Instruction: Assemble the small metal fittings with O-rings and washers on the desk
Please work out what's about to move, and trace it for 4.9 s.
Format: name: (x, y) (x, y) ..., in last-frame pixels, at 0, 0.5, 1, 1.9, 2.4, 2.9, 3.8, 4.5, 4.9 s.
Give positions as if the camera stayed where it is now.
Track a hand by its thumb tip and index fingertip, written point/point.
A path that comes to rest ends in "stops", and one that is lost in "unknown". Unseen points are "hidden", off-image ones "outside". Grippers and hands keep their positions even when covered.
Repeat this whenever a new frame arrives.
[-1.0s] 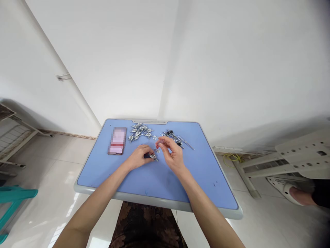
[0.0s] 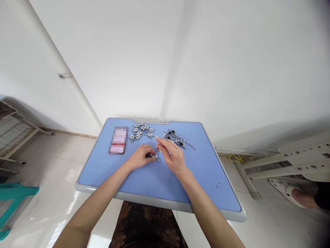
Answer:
small metal fitting with prongs: (155, 157) (154, 156) (154, 155) (154, 156) (147, 145) (144, 137) hidden hidden hidden
small red-handled screwdriver: (158, 149) (156, 146) (157, 145) (157, 144) (170, 139) (181, 136) (185, 139) (188, 140) (190, 140)
left hand: (156, 158)/(154, 156) (156, 157)/(154, 156) (156, 158)/(152, 156) (155, 158)/(152, 157) (148, 146)/(148, 145) (144, 138)/(145, 137) (159, 145)/(163, 140) (168, 139)/(169, 137) (163, 141)/(166, 141)
right hand: (161, 146)/(154, 139) (155, 146)/(150, 143) (155, 144)/(153, 142) (157, 144)/(154, 142) (177, 135)/(177, 133) (189, 131)/(190, 131) (195, 134)/(194, 134) (198, 135)/(197, 135) (201, 135)/(200, 135)

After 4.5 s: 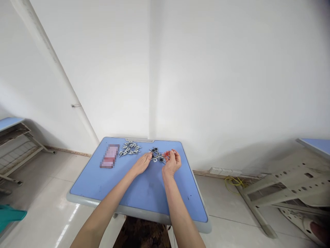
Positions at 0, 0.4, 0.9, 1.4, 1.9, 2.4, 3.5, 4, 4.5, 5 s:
black-centered metal fitting with prongs: hidden hidden (153, 158) (132, 173) (135, 175) stops
metal washer with tab: hidden hidden hidden (146, 163) (146, 163) (146, 163) (146, 163) (143, 163) (144, 161) (137, 175)
left hand: (150, 155)/(153, 153) (148, 157)/(150, 157) (154, 161)/(154, 159) (135, 174)/(134, 169) (135, 180)/(137, 171) (135, 163)/(137, 161) (139, 161)/(140, 162) (142, 163)/(141, 168) (139, 160)/(139, 163) (131, 151)/(130, 157)
right hand: (172, 151)/(173, 151) (175, 151)/(176, 152) (176, 151)/(177, 152) (171, 150)/(172, 150) (169, 150)/(170, 150) (167, 148)/(169, 148) (164, 155)/(163, 155) (144, 160)/(148, 169) (144, 160)/(145, 164) (142, 175)/(141, 178)

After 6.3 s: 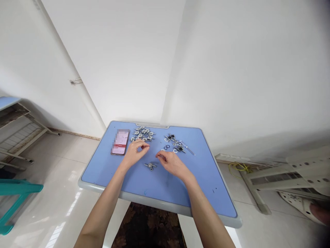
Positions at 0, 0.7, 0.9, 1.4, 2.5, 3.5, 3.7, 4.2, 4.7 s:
left hand: (148, 148)/(149, 149) (150, 166)/(151, 165) (150, 166)/(151, 165) (149, 167)/(151, 165) (151, 166)/(150, 166) stops
right hand: (160, 157)/(155, 158) (158, 158)/(154, 159) (155, 164)/(151, 164) (155, 163)/(152, 166) (156, 163)/(153, 166) (156, 163)/(152, 165) (157, 163)/(153, 166) (154, 164)/(153, 167) (159, 159)/(156, 163)

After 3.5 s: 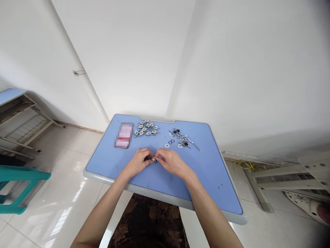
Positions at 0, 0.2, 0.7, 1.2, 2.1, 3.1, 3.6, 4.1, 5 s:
black rubber O-ring: (173, 141) (173, 141) (173, 141) (173, 141) (173, 141) (173, 141) (173, 141) (156, 152) (157, 154)
left hand: (153, 160)/(154, 160) (154, 160)/(154, 160) (154, 160)/(154, 161) (155, 159)/(156, 159) (155, 160)/(157, 159) (151, 156)/(155, 152) (149, 153)/(152, 150) (154, 153)/(155, 155) (154, 154)/(154, 158)
right hand: (160, 158)/(157, 160) (161, 158)/(157, 160) (158, 159)/(157, 161) (163, 154)/(160, 157) (162, 158)/(161, 162) (178, 141)/(173, 139) (175, 141)/(172, 142) (158, 152)/(156, 155) (159, 153)/(159, 156)

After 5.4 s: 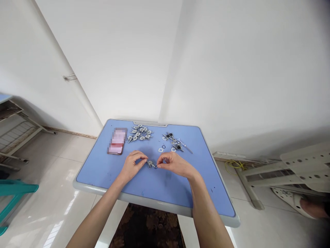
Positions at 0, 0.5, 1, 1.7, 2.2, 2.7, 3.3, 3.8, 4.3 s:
small red-handled screwdriver: hidden hidden hidden hidden hidden hidden (170, 148) (182, 145) (190, 151)
left hand: (147, 159)/(148, 160) (148, 161)/(150, 162) (148, 161)/(150, 162) (149, 165)/(152, 159) (148, 164)/(152, 162) (148, 164)/(152, 162) (146, 161)/(149, 158) (143, 157)/(145, 157) (140, 156)/(143, 155)
right hand: (158, 165)/(157, 167) (156, 164)/(153, 167) (155, 163)/(153, 166) (158, 154)/(156, 157) (159, 155)/(156, 159) (159, 155)/(156, 158) (170, 143)/(167, 144) (186, 135)/(179, 139) (202, 133)/(193, 138)

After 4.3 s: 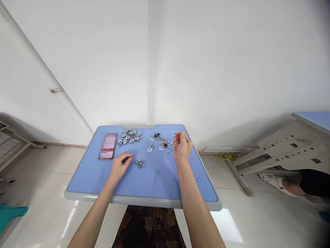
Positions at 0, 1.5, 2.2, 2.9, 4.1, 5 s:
small red-handled screwdriver: (174, 147) (162, 153) (162, 154) hidden hidden hidden
left hand: (131, 158)/(134, 157) (140, 164)/(143, 163) (140, 165)/(142, 163) (140, 167)/(143, 165) (141, 168)/(141, 167) (140, 167)/(141, 168)
right hand: (182, 130)/(176, 135) (163, 134)/(159, 140) (161, 136)/(158, 143) (148, 165)/(145, 168) (148, 165)/(146, 169) (146, 164)/(145, 167)

